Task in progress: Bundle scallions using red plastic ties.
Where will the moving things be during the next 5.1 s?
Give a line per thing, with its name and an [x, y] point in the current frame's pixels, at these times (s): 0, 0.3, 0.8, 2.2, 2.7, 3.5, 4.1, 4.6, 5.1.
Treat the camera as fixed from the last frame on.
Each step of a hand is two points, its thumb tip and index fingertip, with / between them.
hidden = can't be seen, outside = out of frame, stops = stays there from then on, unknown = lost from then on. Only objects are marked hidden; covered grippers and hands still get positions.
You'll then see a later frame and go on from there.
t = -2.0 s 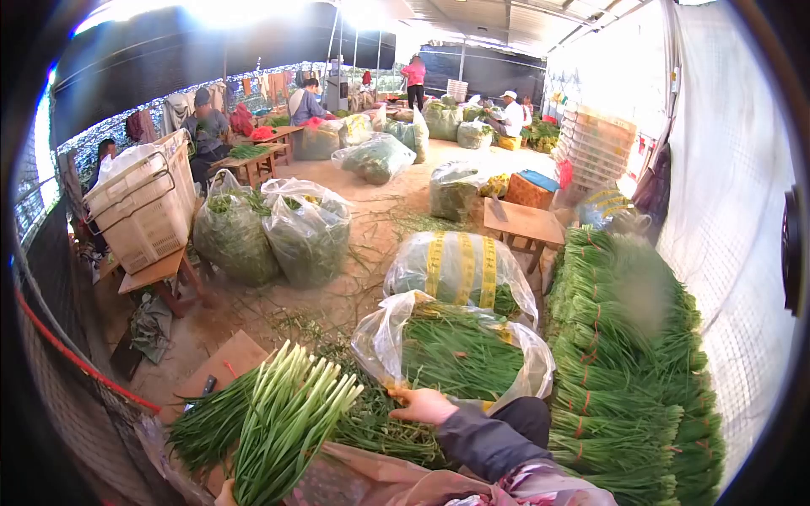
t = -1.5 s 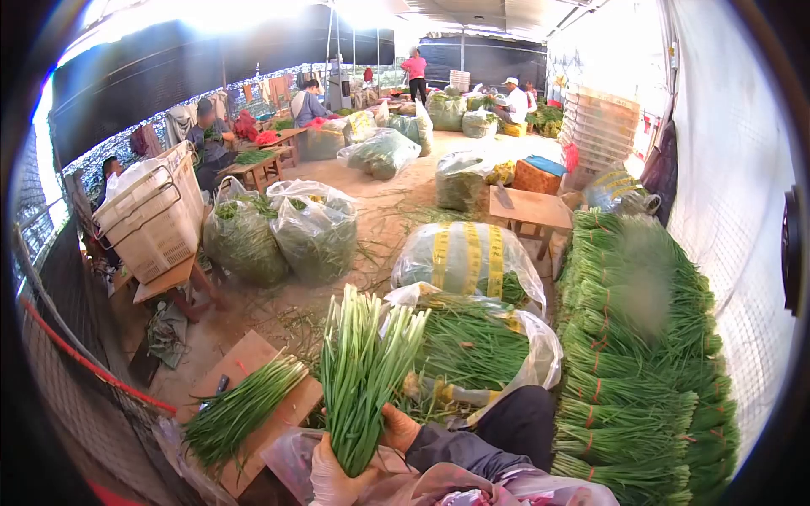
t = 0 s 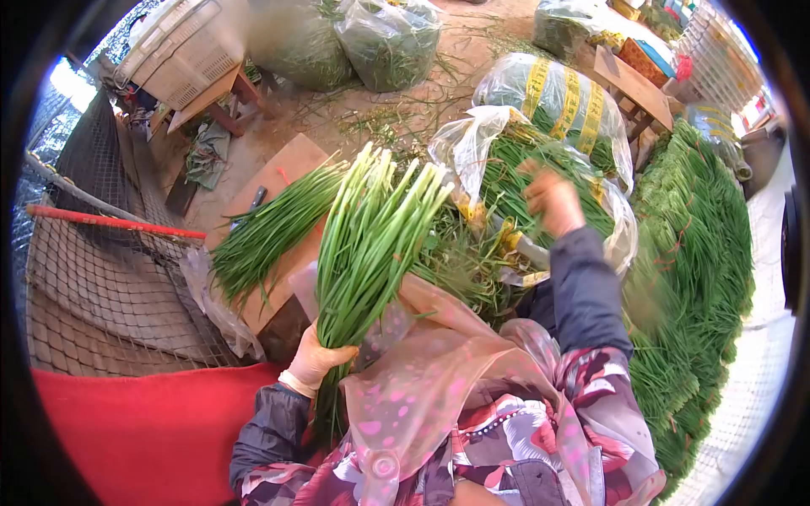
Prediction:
bunch of trimmed scallions: [364, 259] [368, 250] [370, 257] [362, 283] [372, 284] [381, 297] [381, 301] [365, 299] [372, 332]
left hand: [357, 349]/[355, 318] [364, 333]/[353, 303] [359, 348]/[357, 324] [335, 351]/[316, 326] [328, 347]/[314, 321] [319, 358]/[316, 334] [324, 353]/[321, 329] [326, 356]/[315, 335] [305, 346]/[309, 328]
right hand: [515, 200]/[508, 193] [406, 257]/[403, 244] [542, 168]/[526, 153] [433, 245]/[436, 213] [420, 261]/[415, 253] [433, 255]/[434, 247] [436, 224]/[432, 228] [542, 180]/[531, 176] [424, 217]/[420, 224]

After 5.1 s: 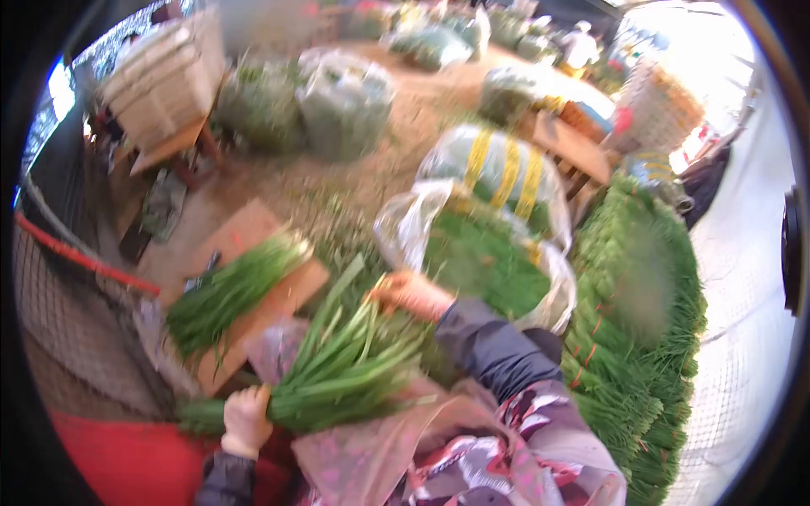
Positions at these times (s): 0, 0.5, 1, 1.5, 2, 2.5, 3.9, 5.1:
bunch of trimmed scallions: [335, 377] [349, 353] [346, 355] [342, 365] [342, 372] [335, 354] [336, 361] [318, 348]
left hand: [270, 390]/[274, 372] [285, 393]/[285, 370] [289, 390]/[288, 371] [275, 395]/[275, 377] [277, 399]/[272, 372] [288, 402]/[275, 380] [288, 402]/[278, 379] [312, 404]/[289, 383]
right hand: [384, 269]/[380, 276] [418, 256]/[418, 256] [383, 313]/[358, 268] [374, 329]/[370, 320] [382, 287]/[384, 283] [392, 273]/[397, 270] [360, 324]/[358, 318] [330, 334]/[339, 301]

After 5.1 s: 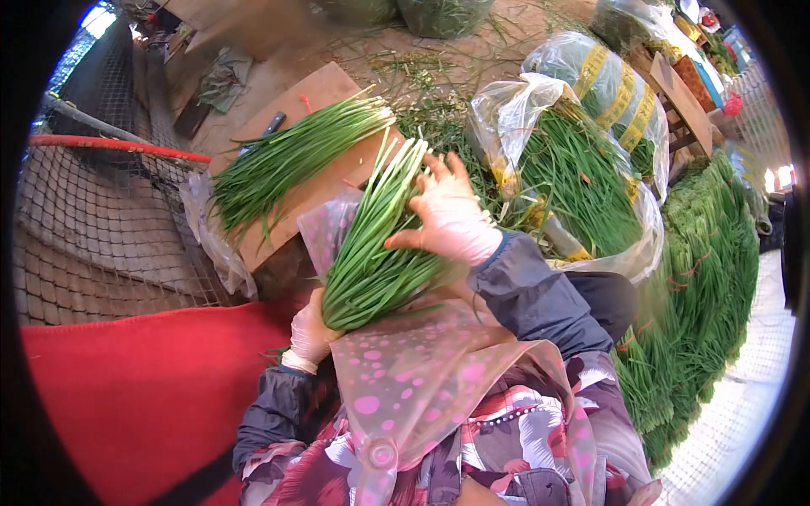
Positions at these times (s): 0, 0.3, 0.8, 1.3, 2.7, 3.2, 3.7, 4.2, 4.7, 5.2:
bunch of trimmed scallions: [373, 253] [383, 251] [392, 246] [382, 234] [361, 250] [333, 255] [335, 251] [338, 254] [350, 253] [379, 266]
left hand: [354, 318]/[332, 290] [354, 319]/[332, 292] [359, 316]/[334, 290] [355, 315]/[336, 289] [336, 359]/[365, 341] [316, 365]/[347, 351] [314, 366]/[353, 349] [319, 366]/[358, 349] [325, 367]/[356, 359] [341, 365]/[348, 341]
right hand: [393, 241]/[411, 202] [396, 237]/[399, 232] [506, 170]/[514, 175] [420, 234]/[433, 209] [433, 264]/[424, 230] [516, 230]/[524, 227] [436, 233]/[437, 232] [585, 153]/[585, 152] [399, 256]/[399, 264] [494, 188]/[494, 162]

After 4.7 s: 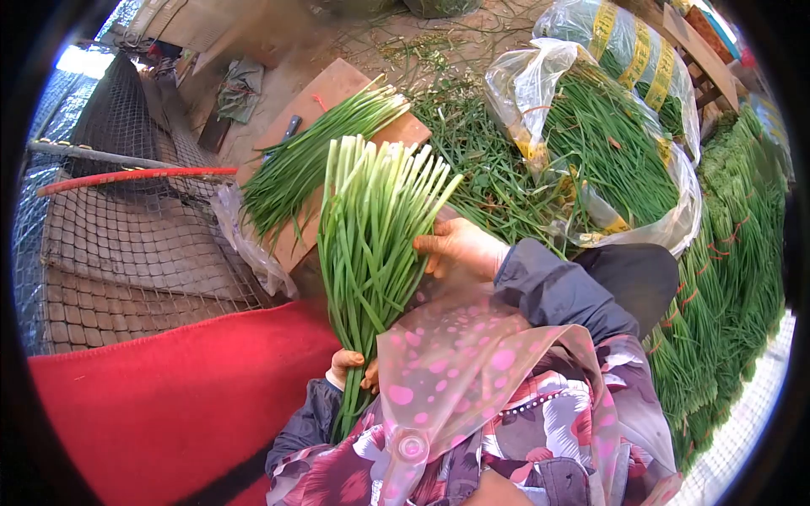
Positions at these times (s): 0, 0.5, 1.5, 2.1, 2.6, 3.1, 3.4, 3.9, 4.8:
bunch of trimmed scallions: [373, 247] [404, 256] [387, 241] [338, 154] [330, 149] [347, 144] stops
left hand: [357, 360]/[389, 350] [373, 358]/[380, 333] [357, 313]/[341, 289] [293, 234]/[278, 194] [305, 193]/[297, 169] [271, 145]/[256, 123] [334, 116]/[328, 99] [331, 110]/[327, 92] [556, 114]/[569, 98]
right hand: [421, 244]/[424, 252] [512, 164]/[512, 136] [441, 255]/[440, 243] [487, 205]/[476, 198] [348, 149]/[354, 159] [358, 135]/[363, 149] [380, 129]/[380, 137] [382, 136]/[394, 151] [597, 109]/[594, 98]

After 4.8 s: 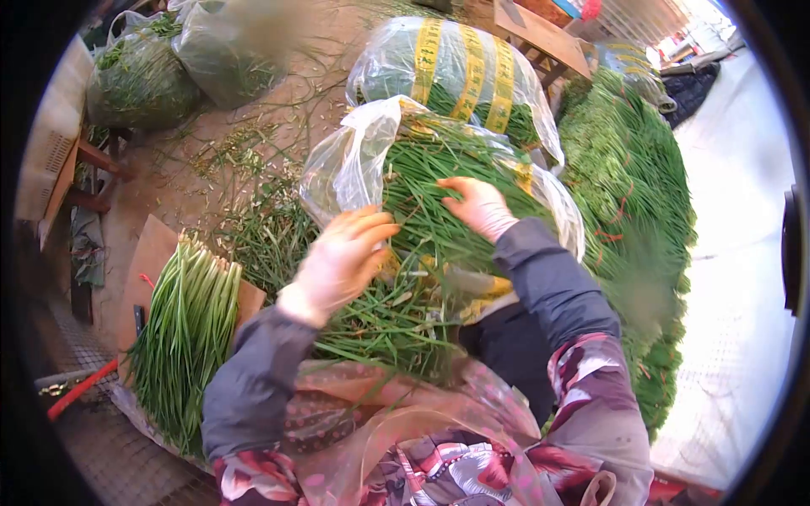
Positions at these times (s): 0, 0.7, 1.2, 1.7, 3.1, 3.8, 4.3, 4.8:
bunch of untrimmed scallions: hidden hidden hidden hidden [391, 190] [382, 189] [403, 197] [447, 185]
open plastic sack of scallions with yellow tape: [440, 202] [406, 218] [429, 204] [424, 203] [421, 213] [415, 215] [419, 208] [426, 212]
left hand: [391, 249]/[402, 222] [283, 196]/[294, 177] [303, 190]/[295, 179] [324, 231]/[293, 205] [335, 240]/[315, 231] [332, 217]/[309, 206] [327, 226]/[328, 212] [360, 204]/[352, 182]
right hand: [440, 195]/[435, 180] [387, 151]/[386, 139] [323, 196]/[329, 179] [321, 214]/[321, 180] [386, 193]/[385, 155] [396, 185]/[406, 132] [358, 239]/[364, 194] [443, 181]/[442, 159]

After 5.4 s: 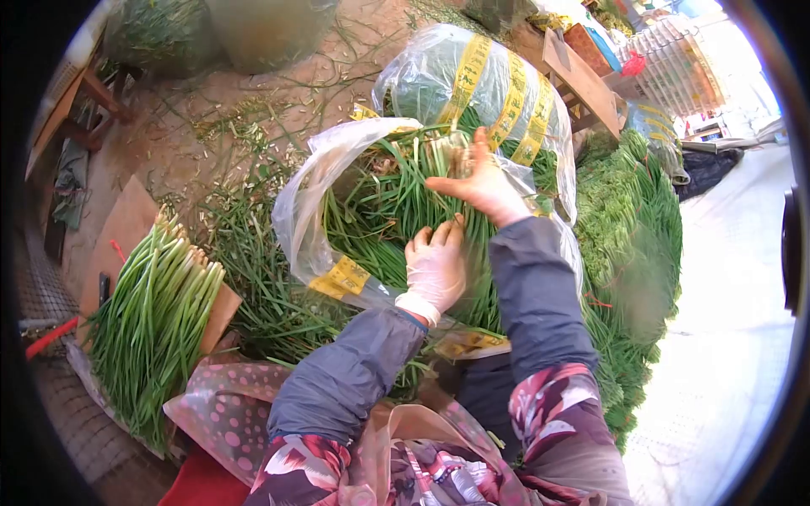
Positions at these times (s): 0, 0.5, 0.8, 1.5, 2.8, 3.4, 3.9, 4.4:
bunch of untrimmed scallions: [453, 209] [508, 241] [496, 232] [502, 233] [644, 381] [471, 382] [697, 261] [596, 244]
left hand: [453, 261]/[457, 218] [464, 218]/[478, 188] [462, 231]/[482, 200] [459, 205]/[486, 173] [481, 366]/[503, 335] [489, 417]/[501, 389] [606, 368]/[626, 289] [540, 326]/[554, 276]
right hand: [433, 184]/[486, 139] [512, 211]/[521, 177] [493, 183]/[496, 166] [492, 185]/[512, 155] [537, 440]/[558, 423] [557, 372]/[502, 351] [640, 330]/[669, 261] [560, 311]/[582, 278]

